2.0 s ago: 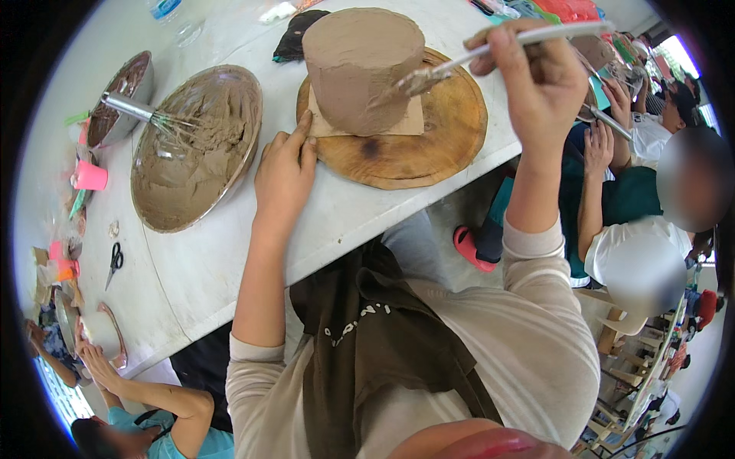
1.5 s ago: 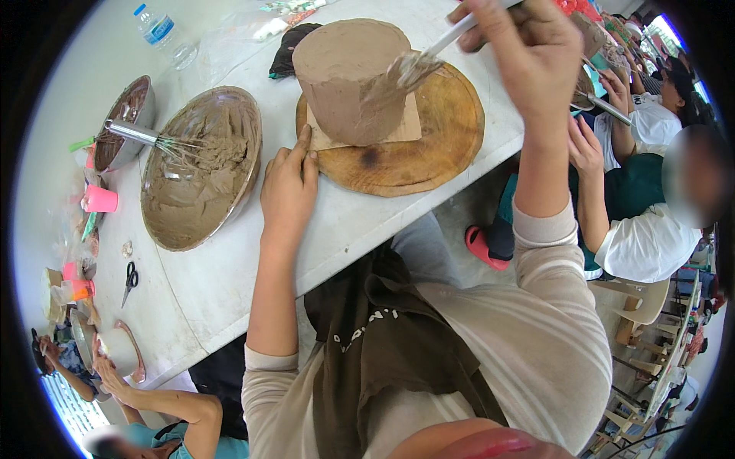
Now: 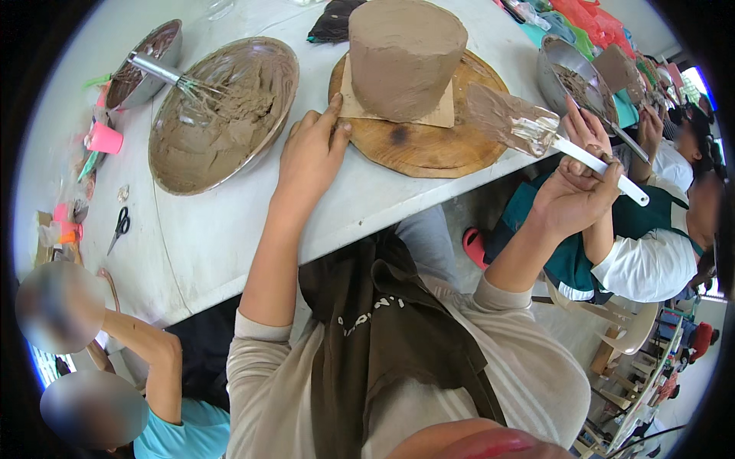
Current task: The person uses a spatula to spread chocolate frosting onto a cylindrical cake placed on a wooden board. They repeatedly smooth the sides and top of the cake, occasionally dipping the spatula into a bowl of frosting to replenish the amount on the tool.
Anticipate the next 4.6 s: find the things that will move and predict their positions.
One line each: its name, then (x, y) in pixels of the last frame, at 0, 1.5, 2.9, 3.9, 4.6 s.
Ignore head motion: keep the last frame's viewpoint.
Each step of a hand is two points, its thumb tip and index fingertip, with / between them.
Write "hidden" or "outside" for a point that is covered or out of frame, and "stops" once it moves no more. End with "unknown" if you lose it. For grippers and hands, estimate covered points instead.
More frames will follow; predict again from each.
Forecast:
white spatula: (560, 143) (211, 132) (476, 103) (459, 104) (515, 93)
left hand: (345, 127)/(337, 101) (230, 220)/(208, 193) (372, 149)/(337, 113) stops
right hand: (623, 171)/(599, 145) (203, 99)/(208, 116) (554, 80)/(536, 84) (532, 89)/(517, 94) (611, 109)/(576, 104)

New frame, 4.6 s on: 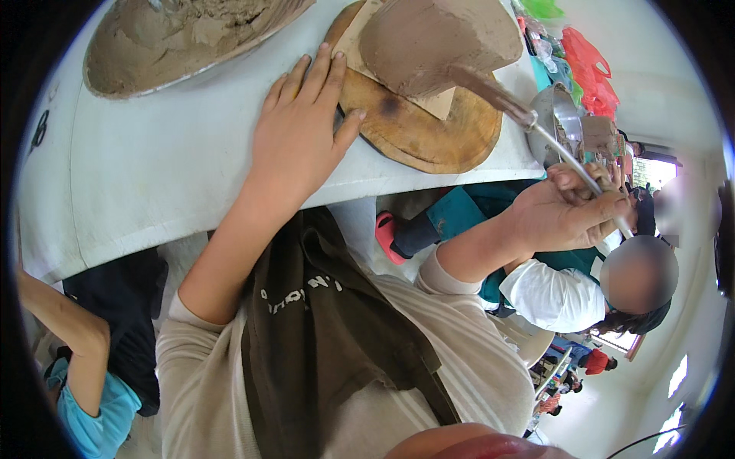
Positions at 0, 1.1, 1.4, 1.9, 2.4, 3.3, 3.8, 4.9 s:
white spatula: (544, 135) (603, 165) (526, 198) (517, 190) (523, 200) (515, 139) (323, 44) (359, 112)
left hand: (354, 109)/(340, 53) (354, 114)/(343, 63) (384, 132)/(375, 95) (611, 266)/(594, 432) (595, 271)/(596, 432) (407, 382)/(456, 291) (175, 123)/(248, 84) (200, 108)/(267, 57)
right hand: (622, 201)/(593, 177) (661, 208)/(646, 186) (573, 232)/(562, 222) (568, 243)/(564, 228) (568, 248)/(569, 227) (565, 223)/(562, 191) (337, 132)/(323, 110) (371, 213)/(372, 183)

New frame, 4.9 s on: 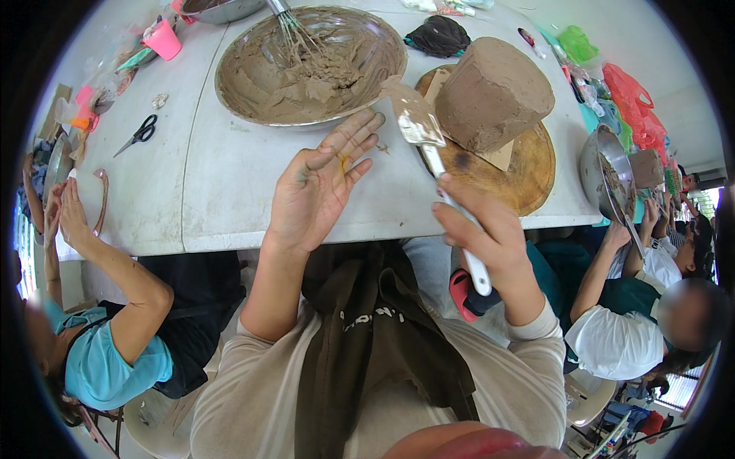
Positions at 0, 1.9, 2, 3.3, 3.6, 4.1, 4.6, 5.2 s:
white spatula: (433, 158) (551, 193) (542, 187) (536, 177) (575, 173) (558, 176) (536, 185) (532, 169)
left hand: (325, 143)/(367, 115) (406, 195)/(417, 149) (409, 189)/(420, 144) (422, 172)/(431, 132) stops
right hand: (442, 234)/(442, 207) (606, 233)/(595, 208) (596, 218)/(584, 197) (588, 202)/(571, 178) (630, 214)/(610, 187) (612, 206)/(596, 182) (591, 223)/(574, 186) (591, 215)/(576, 177)

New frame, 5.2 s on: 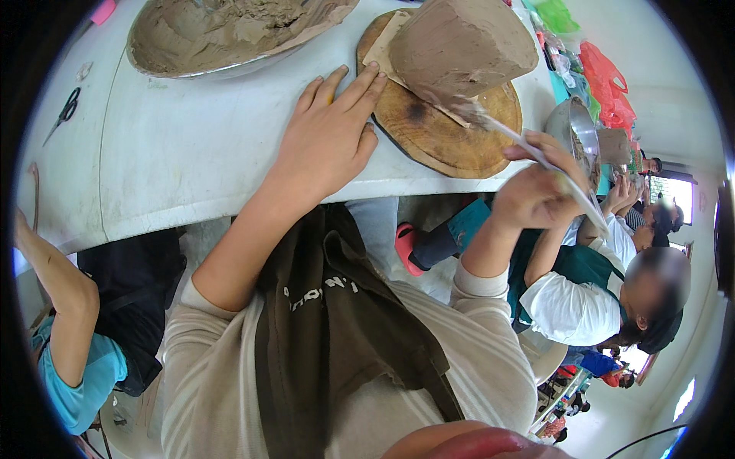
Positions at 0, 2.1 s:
white spatula: (505, 131) (587, 153)
right hand: (573, 196)/(557, 149) (620, 203)/(605, 156)

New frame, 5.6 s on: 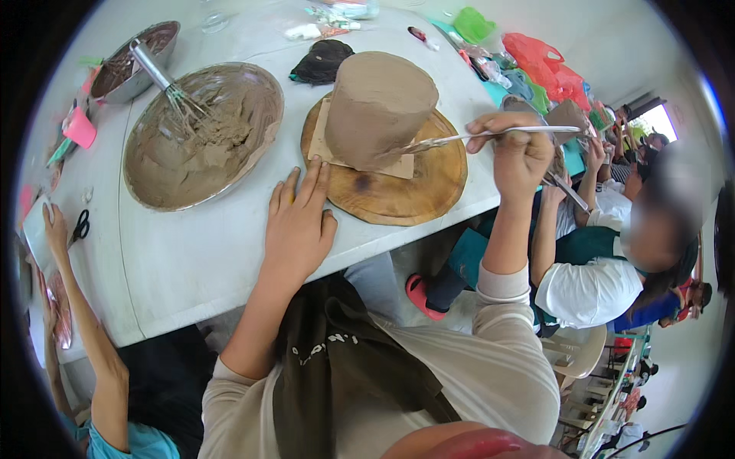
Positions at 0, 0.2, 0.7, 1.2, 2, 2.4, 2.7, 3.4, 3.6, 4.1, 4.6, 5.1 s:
white spatula: (465, 137) (477, 118) (473, 123) (459, 134) (495, 106) (474, 110) (435, 149) (436, 142) (503, 130) (491, 182) (435, 166) (426, 167)
right hand: (575, 116)/(536, 95) (541, 114)/(509, 102) (539, 123)/(504, 104) (511, 125)/(487, 113) (593, 124)/(559, 96) (561, 107)/(528, 85) (489, 135)/(466, 128) (474, 129)/(457, 124) (601, 158)/(571, 123) (559, 205)/(552, 191) (485, 158)/(480, 157) (478, 162)/(475, 158)

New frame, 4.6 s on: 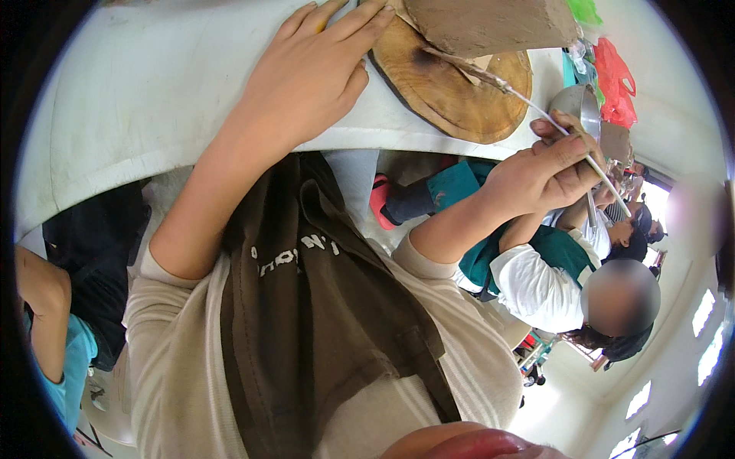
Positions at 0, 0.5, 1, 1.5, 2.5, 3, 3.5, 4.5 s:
white spatula: (526, 101) (523, 96) (513, 93) (498, 86) (499, 69) (513, 56) (525, 60) (468, 68)
right hand: (589, 143)/(576, 134) (593, 145)/(580, 134) (581, 140)/(580, 134) (566, 131)/(575, 126) (552, 118)/(576, 113) (583, 101)/(607, 107) (604, 130)/(623, 126) (517, 129)/(551, 116)

